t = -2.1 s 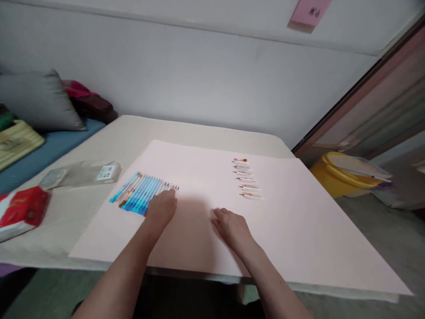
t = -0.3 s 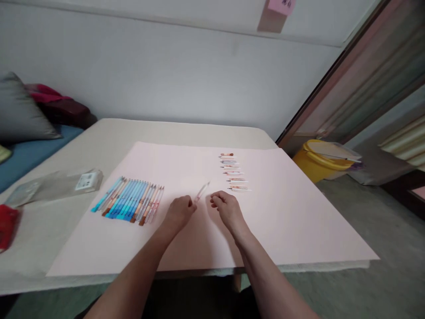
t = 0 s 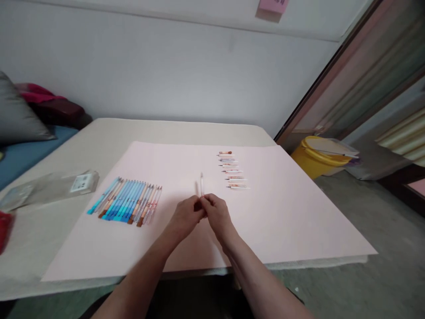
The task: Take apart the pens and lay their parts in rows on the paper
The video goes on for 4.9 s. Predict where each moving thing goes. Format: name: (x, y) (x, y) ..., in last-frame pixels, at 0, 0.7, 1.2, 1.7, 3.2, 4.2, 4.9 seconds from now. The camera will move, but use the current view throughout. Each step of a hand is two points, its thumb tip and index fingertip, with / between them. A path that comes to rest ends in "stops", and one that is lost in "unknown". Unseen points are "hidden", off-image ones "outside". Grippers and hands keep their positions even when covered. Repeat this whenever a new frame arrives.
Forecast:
pink and white patterned pen: (202, 188) (189, 196) (190, 198) (189, 197) (192, 196) (190, 197) (186, 197)
left hand: (206, 206)/(203, 209) (189, 192)/(190, 191) (186, 189)/(188, 195) (189, 192)/(187, 196) (191, 196)/(190, 189) (189, 192)/(188, 191) (182, 189)/(180, 191)
right hand: (203, 198)/(200, 202) (194, 200)/(194, 210) (192, 204)/(193, 213) (194, 202)/(197, 214) (196, 203)/(200, 214) (197, 204)/(199, 215) (197, 206)/(192, 201)

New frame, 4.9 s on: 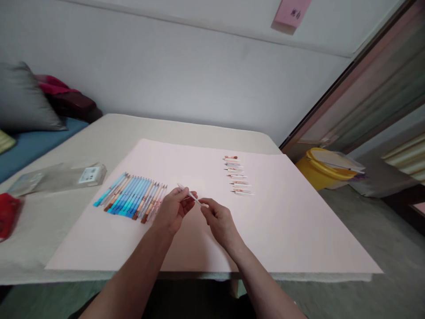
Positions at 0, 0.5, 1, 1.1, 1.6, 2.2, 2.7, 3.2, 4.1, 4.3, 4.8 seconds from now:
pink and white patterned pen: (192, 197) (197, 199) (185, 194) (187, 195) (196, 197) (203, 195) (201, 198) (200, 202) (206, 208) (207, 207) (209, 206)
left hand: (190, 189)/(188, 191) (200, 199)/(197, 196) (184, 190)/(180, 190) (185, 191)/(181, 191) (190, 193)/(187, 193) (197, 197)/(195, 194) (203, 200)/(202, 199) (199, 199)/(198, 200) (211, 207)/(210, 208) (210, 207)/(209, 207) (209, 205)/(206, 204)
right hand: (204, 207)/(198, 202) (208, 208)/(203, 201) (213, 204)/(212, 204) (213, 202)/(215, 205) (216, 204)/(217, 203) (219, 200)/(220, 200) (213, 204)/(211, 206) (212, 206)/(209, 204) (208, 205)/(206, 205) (207, 209)/(203, 203) (208, 209)/(205, 201)

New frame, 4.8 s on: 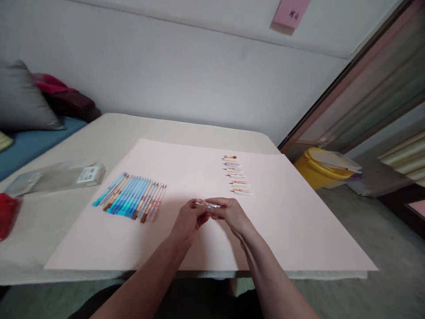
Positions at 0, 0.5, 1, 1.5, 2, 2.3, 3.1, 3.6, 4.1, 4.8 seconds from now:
pink and white patterned pen: (209, 206) (210, 202) (247, 202) (244, 200) (244, 202) (243, 201) (240, 200) (239, 200) (237, 199) (244, 199)
left hand: (208, 205)/(205, 204) (212, 206)/(207, 200) (201, 199)/(197, 195) stops
right hand: (208, 209)/(204, 201) (213, 206)/(211, 197) (253, 205)/(248, 200) (249, 202)/(244, 197) (257, 206)/(249, 200) (256, 205)/(247, 200) (249, 203)/(243, 202) (249, 202)/(246, 202) (246, 201)/(240, 199) (213, 206)/(208, 202)

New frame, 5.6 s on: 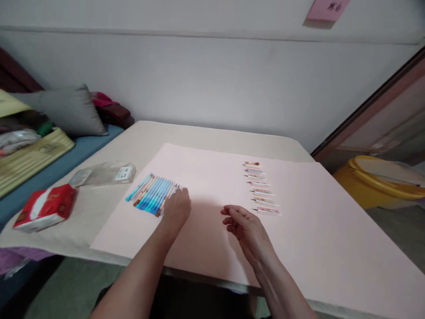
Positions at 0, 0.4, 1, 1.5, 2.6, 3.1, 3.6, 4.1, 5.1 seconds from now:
pink patterned pen: hidden hidden (214, 199) (218, 204) (220, 203) (219, 203) (219, 203) (221, 210) (218, 203)
left hand: (188, 198)/(189, 196) (184, 202)/(184, 205) (214, 202)/(212, 206) (213, 192)/(215, 190) (219, 195)/(218, 200) (216, 193)/(216, 197) (217, 194)/(217, 196) (216, 193)/(216, 195) (213, 192)/(212, 193)
right hand: (231, 208)/(226, 209) (235, 206)/(230, 207) (227, 210)/(224, 209) (225, 209)/(219, 214) (223, 212)/(224, 219) (225, 209)/(225, 216) (223, 211)/(221, 218) (225, 209)/(220, 216) (229, 207)/(224, 214)

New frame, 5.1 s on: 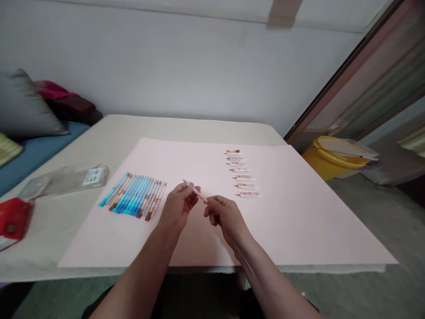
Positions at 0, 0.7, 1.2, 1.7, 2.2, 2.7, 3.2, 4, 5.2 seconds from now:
pink patterned pen: (199, 195) (203, 193) (204, 193) (203, 194) (205, 195) (207, 195) (211, 195) (222, 190) (210, 196)
left hand: (193, 185)/(193, 186) (194, 186)/(193, 188) (194, 185)/(193, 188) (194, 186)/(193, 188) (193, 186)/(191, 188) (183, 184)/(183, 186) (186, 185)/(184, 187) (186, 186)/(185, 188) (201, 191)/(199, 193)
right hand: (210, 198)/(206, 205) (213, 196)/(212, 196) (214, 196)/(210, 194) (215, 195)/(212, 198) (212, 199)/(213, 197) (215, 199)/(216, 197) (222, 191)/(220, 188) (228, 190)/(229, 187) (217, 201)/(215, 198)

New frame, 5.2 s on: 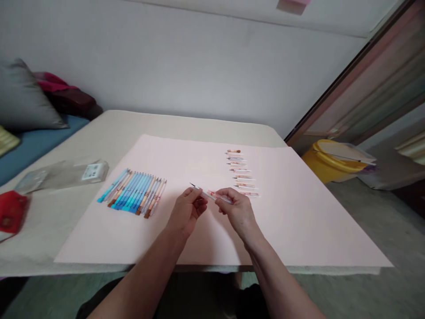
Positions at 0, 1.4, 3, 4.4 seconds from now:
pink patterned pen: (211, 195) (213, 200) (251, 207) (253, 206)
left hand: (202, 189)/(200, 191) (215, 199)/(214, 198) (205, 197)/(203, 195) (208, 205)/(206, 204)
right hand: (218, 200)/(216, 197) (215, 203)/(211, 195) (260, 210)/(251, 204) (270, 232)/(267, 222)

